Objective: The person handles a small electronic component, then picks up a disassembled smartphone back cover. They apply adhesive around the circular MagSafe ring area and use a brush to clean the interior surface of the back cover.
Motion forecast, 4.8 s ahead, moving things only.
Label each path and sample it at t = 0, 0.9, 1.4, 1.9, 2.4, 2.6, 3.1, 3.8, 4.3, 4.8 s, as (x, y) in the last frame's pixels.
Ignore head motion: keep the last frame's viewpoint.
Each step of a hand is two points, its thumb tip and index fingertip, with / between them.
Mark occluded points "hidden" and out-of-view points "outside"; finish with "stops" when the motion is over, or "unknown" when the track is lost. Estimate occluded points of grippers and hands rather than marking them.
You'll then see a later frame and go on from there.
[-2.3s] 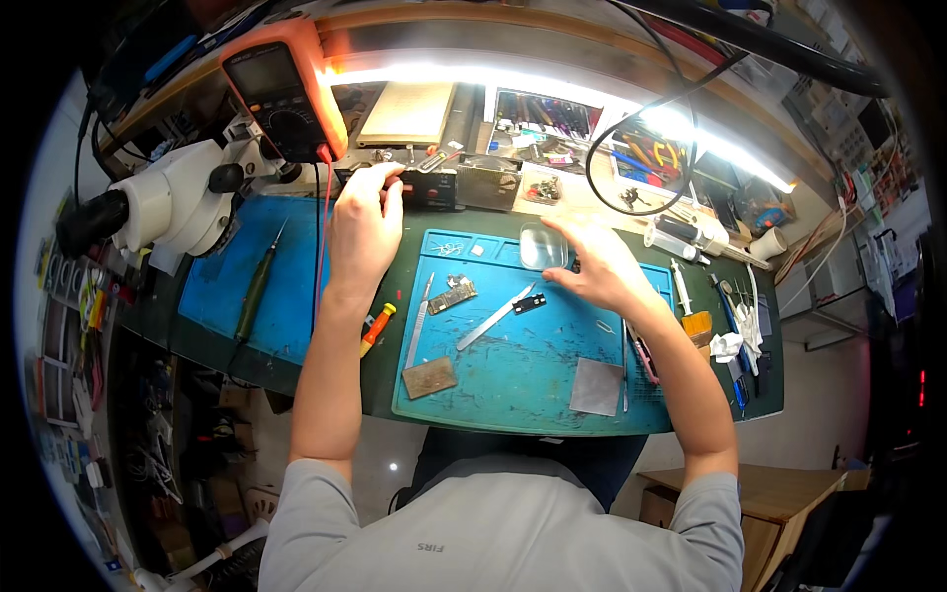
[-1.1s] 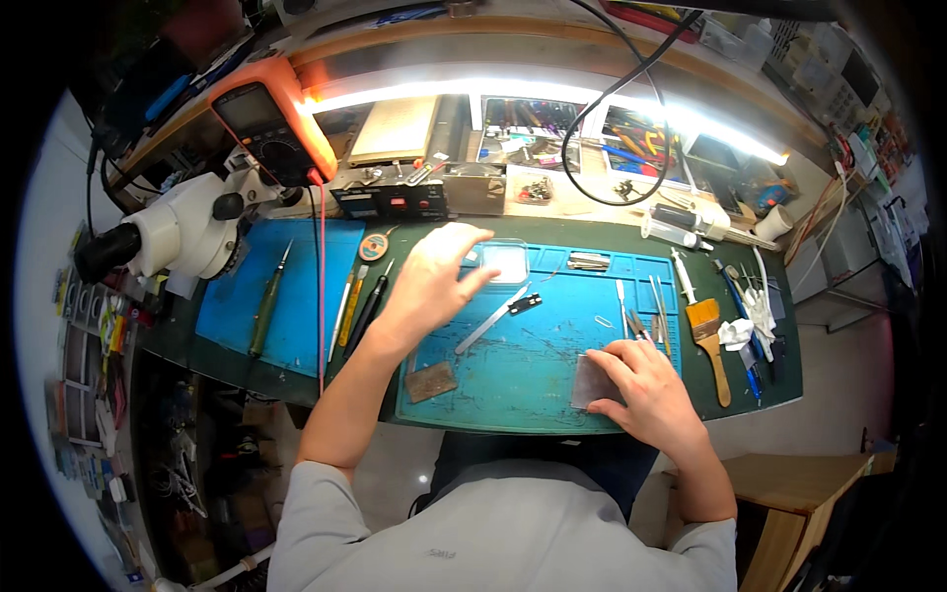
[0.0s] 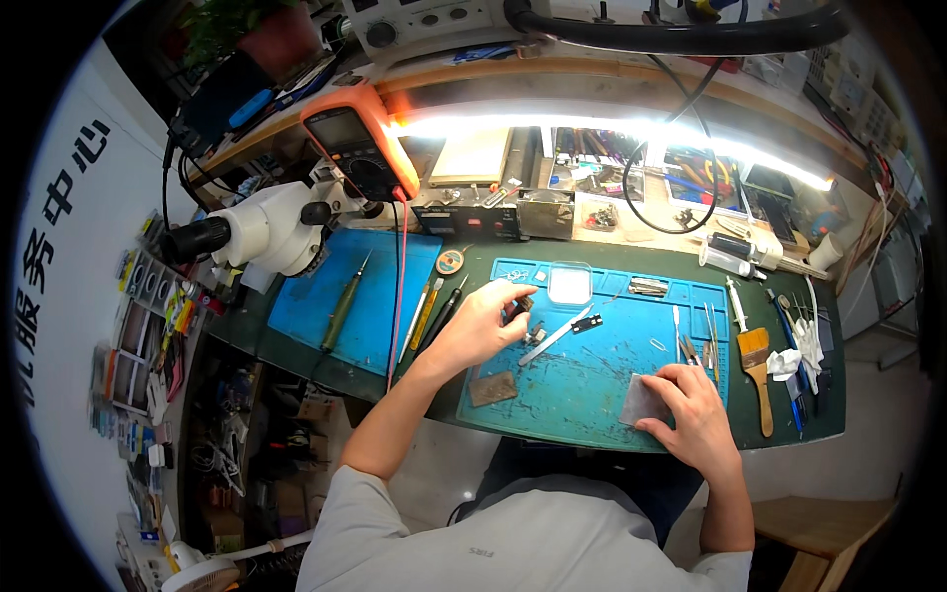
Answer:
small phone circuit board: (518, 309) (526, 321) (563, 308) (599, 308) (593, 325) (596, 329) (598, 329) (599, 336) (600, 337) (596, 345)
thin grey square sheet: (644, 401) (644, 394) (765, 350) stops
left hand: (524, 315)/(534, 286) (523, 336)/(531, 316) (560, 318)/(564, 308) (591, 313)/(596, 299) (583, 333)/(595, 310) (584, 338)/(597, 313) (586, 339)/(599, 314) (586, 333)/(592, 324) (588, 335)/(592, 329) (585, 337)/(584, 348)
right hand: (644, 425)/(652, 381) (644, 420)/(660, 373) (772, 340)/(779, 328) (618, 327)/(619, 302) (613, 341)/(610, 312) (615, 342)/(611, 317) (616, 342)/(612, 317) (613, 344)/(613, 329) stops

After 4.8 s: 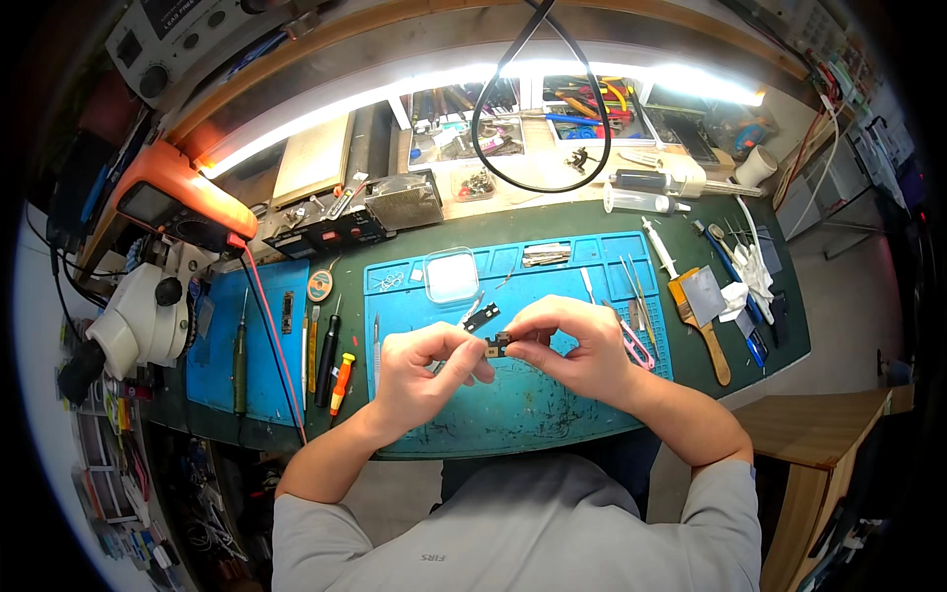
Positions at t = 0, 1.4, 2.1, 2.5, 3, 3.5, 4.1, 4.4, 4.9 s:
small phone circuit board: (496, 345) (501, 333) (502, 333) (508, 337) (493, 315) (497, 316) (497, 329) stops
left hand: (477, 345)/(482, 354) (471, 332)/(496, 335) (470, 328)/(490, 338) (483, 339)/(499, 349) (480, 331)/(478, 301) (481, 332)/(480, 302) (481, 335)/(487, 321) (480, 336)/(482, 323) (479, 333)/(479, 324)
right hand: (511, 351)/(512, 331) (525, 331)/(508, 313) (525, 327)/(508, 314) (526, 319)/(509, 311) (519, 332)/(515, 321) (513, 337)/(511, 293) (513, 344)/(503, 313) (513, 346)/(500, 320) (510, 345)/(494, 322)

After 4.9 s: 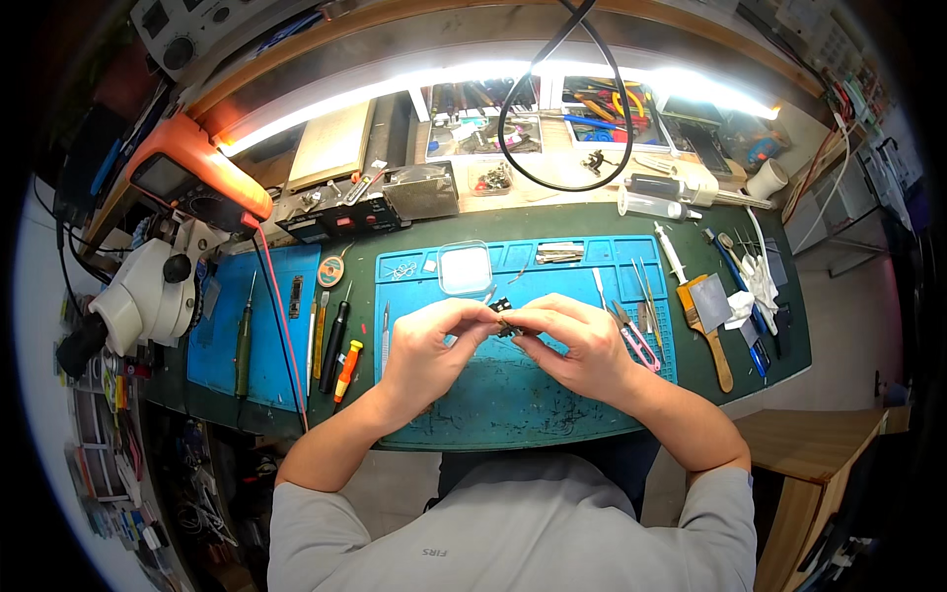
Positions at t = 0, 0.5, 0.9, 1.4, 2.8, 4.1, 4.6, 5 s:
left hand: (491, 326)/(491, 317) (490, 330)/(488, 325) (489, 330)/(490, 317) (491, 327)/(490, 306) (497, 329)/(479, 292) (499, 322)/(489, 300) (492, 311)/(485, 287) (490, 309)/(483, 281)
right hand: (521, 340)/(507, 315) (520, 345)/(506, 322) (524, 338)/(514, 313) (526, 334)/(514, 325) (509, 342)/(517, 308) (518, 332)/(510, 304) (525, 316)/(505, 306) (526, 323)/(502, 301)

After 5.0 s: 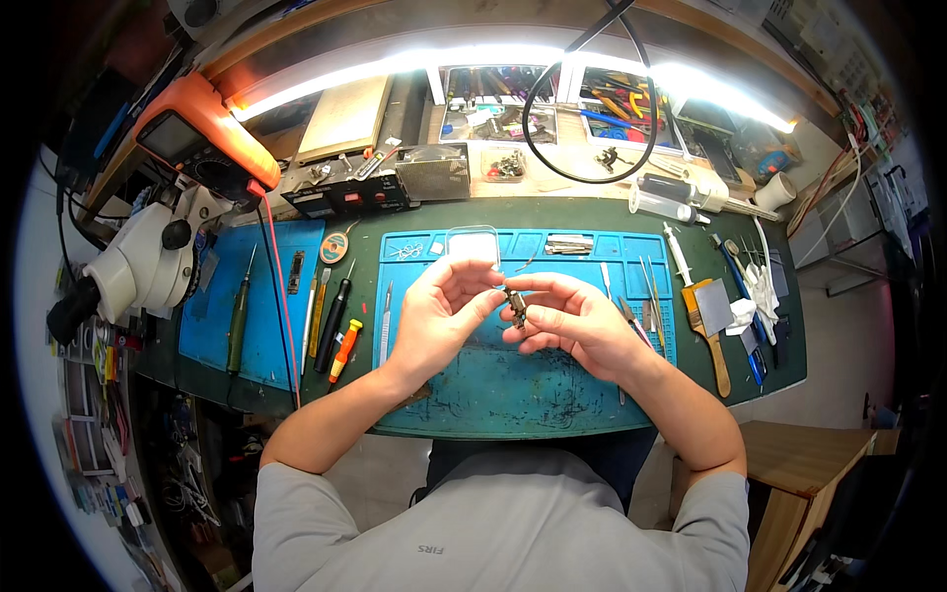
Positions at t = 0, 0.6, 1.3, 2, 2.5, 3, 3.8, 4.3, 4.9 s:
right hand: (534, 311)/(509, 288) (544, 300)/(508, 284) (544, 295)/(519, 302) (539, 292)/(525, 305) (536, 305)/(524, 295) (541, 300)/(527, 291) (543, 298)/(529, 290) stops

